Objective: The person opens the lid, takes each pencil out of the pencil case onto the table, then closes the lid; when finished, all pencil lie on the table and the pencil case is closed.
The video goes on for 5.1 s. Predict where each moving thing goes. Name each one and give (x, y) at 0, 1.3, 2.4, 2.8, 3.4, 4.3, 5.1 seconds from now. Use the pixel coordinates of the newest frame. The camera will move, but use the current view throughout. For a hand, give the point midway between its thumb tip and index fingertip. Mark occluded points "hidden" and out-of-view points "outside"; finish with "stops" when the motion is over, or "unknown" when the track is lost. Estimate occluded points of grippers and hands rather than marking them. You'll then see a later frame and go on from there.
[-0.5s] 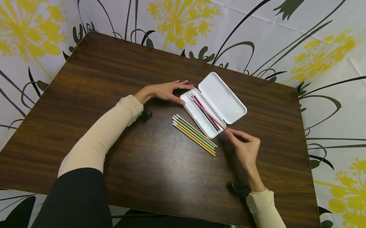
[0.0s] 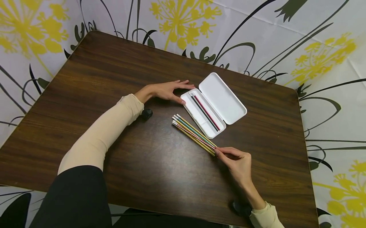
red pencil: (206, 113) (206, 113) (206, 112) (206, 112) (207, 110) (202, 115) (186, 141)
right hand: (210, 150) (205, 152) (211, 124) (210, 124) (210, 124) (213, 133) (201, 155)

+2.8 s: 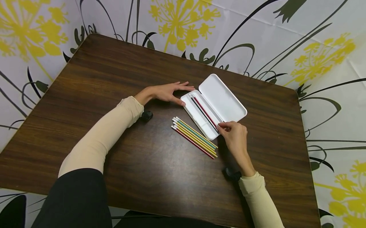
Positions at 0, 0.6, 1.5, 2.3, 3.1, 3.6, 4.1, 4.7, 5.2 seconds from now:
red pencil: (206, 113) (207, 111) (202, 117) (187, 142) (191, 142) stops
right hand: (211, 125) (210, 125) (213, 134) (201, 157) (202, 156) (207, 148) (213, 124) (209, 127) (209, 127)

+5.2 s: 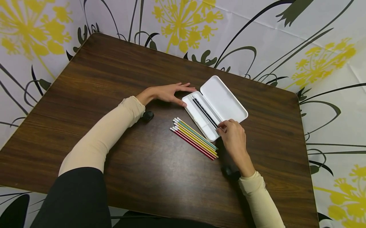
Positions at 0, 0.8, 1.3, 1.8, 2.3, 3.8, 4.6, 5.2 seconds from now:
black pencil: (205, 115) (206, 115) (202, 120) (188, 141) (189, 143) (188, 147) stops
right hand: (210, 128) (213, 126) (212, 137) (204, 155) (202, 157) (213, 129) (209, 128) (210, 130)

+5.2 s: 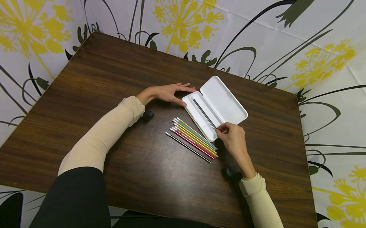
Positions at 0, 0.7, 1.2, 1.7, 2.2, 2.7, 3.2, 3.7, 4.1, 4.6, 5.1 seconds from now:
black pencil: (206, 115) (208, 116) (210, 117) (203, 130) (195, 141) (190, 145) stops
right hand: (210, 130) (216, 130) (218, 131) (219, 142) (213, 152) (205, 161) (201, 159) (218, 134) (217, 128) (211, 131) (209, 130)

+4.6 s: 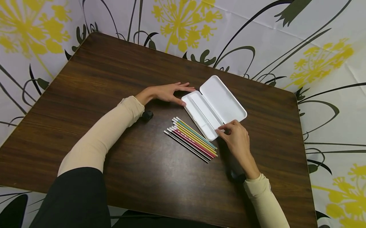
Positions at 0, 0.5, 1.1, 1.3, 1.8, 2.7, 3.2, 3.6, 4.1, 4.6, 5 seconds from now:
black and white pencil: (203, 115) (203, 115) (205, 113) (205, 113) (202, 120) (192, 140) (191, 142) (191, 143) stops
right hand: (210, 131) (207, 129) (210, 128) (211, 127) (212, 137) (205, 154) (205, 154) (203, 154) (203, 154) (218, 135) (239, 114)

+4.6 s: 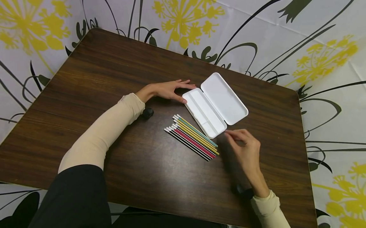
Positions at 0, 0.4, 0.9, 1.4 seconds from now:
white pencil case lid: (224, 99) (224, 99) (218, 100) (204, 112)
right hand: (219, 133) (240, 112) (230, 117) (211, 126)

